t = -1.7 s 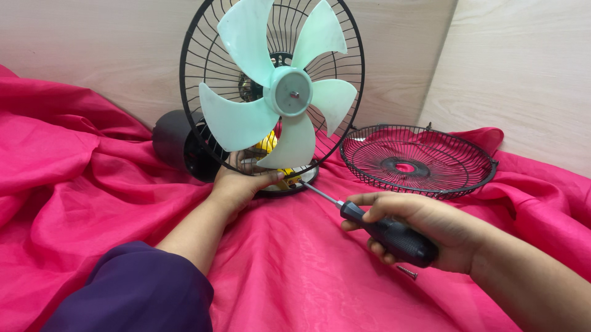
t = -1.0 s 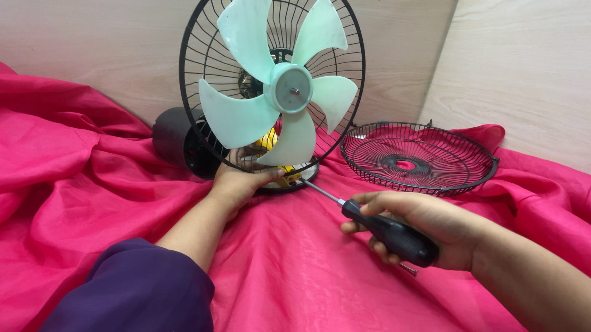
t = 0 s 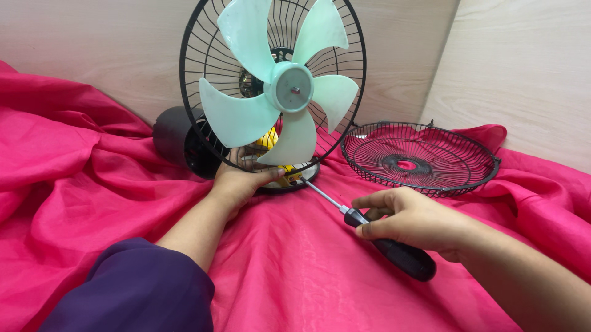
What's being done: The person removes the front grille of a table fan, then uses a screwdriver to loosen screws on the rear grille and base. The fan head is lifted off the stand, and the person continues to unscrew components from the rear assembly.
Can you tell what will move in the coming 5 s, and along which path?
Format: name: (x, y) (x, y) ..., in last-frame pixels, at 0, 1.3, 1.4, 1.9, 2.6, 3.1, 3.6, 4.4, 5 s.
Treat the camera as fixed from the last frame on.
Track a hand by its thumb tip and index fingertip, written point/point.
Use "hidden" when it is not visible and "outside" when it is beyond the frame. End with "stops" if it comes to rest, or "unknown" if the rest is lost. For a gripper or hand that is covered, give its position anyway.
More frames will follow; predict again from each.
black-handled screwdriver: (360, 221) (363, 214) (363, 215) (362, 214) (367, 212) (371, 202) (366, 213) (367, 219) (364, 219)
right hand: (357, 227)/(350, 207) (362, 218)/(354, 212) (361, 225)/(354, 211) (360, 215)/(356, 219) (362, 219)/(360, 213) (360, 213)/(364, 191) (357, 227)/(360, 214) (354, 231)/(361, 224) (353, 224)/(354, 227)

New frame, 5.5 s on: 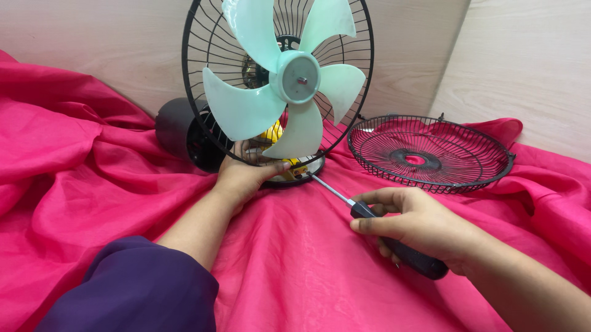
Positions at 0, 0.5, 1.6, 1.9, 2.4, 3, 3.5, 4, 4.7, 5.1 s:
right hand: (356, 221)/(353, 210) (370, 223)/(372, 207) (361, 224)/(360, 214) (364, 224)/(345, 205) (362, 226)/(352, 203) (373, 225)/(369, 204) (380, 232)/(370, 209) (363, 225)/(349, 206) (371, 223)/(372, 199) (379, 225)/(376, 205)

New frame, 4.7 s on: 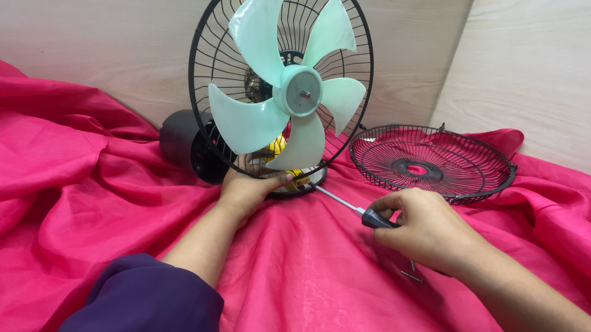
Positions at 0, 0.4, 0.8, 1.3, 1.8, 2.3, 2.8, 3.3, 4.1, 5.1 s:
right hand: (372, 232)/(373, 207) (381, 233)/(378, 213) (372, 235)/(372, 210) (380, 242)/(375, 211) (367, 229)/(361, 218) (369, 235)/(369, 208) (386, 241)/(379, 212) (374, 234)/(368, 212) (372, 226)/(364, 213) (366, 234)/(364, 218)

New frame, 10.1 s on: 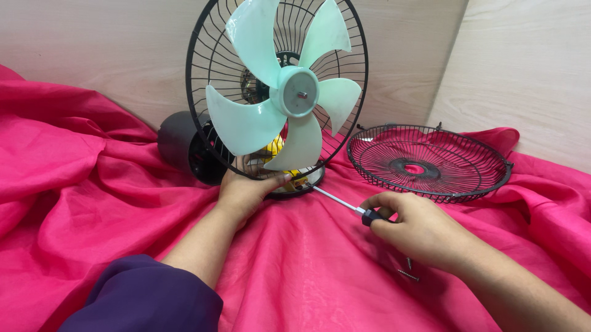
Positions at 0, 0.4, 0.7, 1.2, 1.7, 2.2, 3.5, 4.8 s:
right hand: (367, 227)/(365, 210) (354, 236)/(360, 224) (361, 223)/(360, 213) (358, 233)/(362, 215) (370, 233)/(369, 210) (364, 226)/(362, 213) (362, 238)/(361, 220) (364, 242)/(360, 208)

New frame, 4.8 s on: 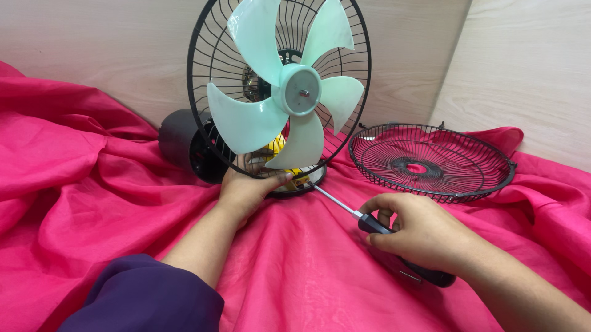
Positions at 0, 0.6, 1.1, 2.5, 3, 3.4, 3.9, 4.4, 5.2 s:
black-handled screwdriver: (372, 225) (370, 219) (368, 223) (375, 222) (373, 224) (372, 223) (374, 222) (372, 227) (347, 184)
left hand: (288, 178)/(270, 148) (288, 177)/(270, 148) (288, 177)/(269, 147) (303, 187)/(275, 165) (295, 182)/(290, 174) (294, 183)/(287, 177) (294, 182)/(286, 173) (295, 182)/(278, 168) (296, 184)/(270, 164)
right hand: (366, 241)/(361, 207) (373, 229)/(364, 214) (360, 236)/(362, 223) (376, 239)/(370, 220) (371, 241)/(361, 210) (369, 232)/(360, 222) (375, 240)/(371, 213) (375, 238)/(366, 224) (339, 198)/(345, 190)

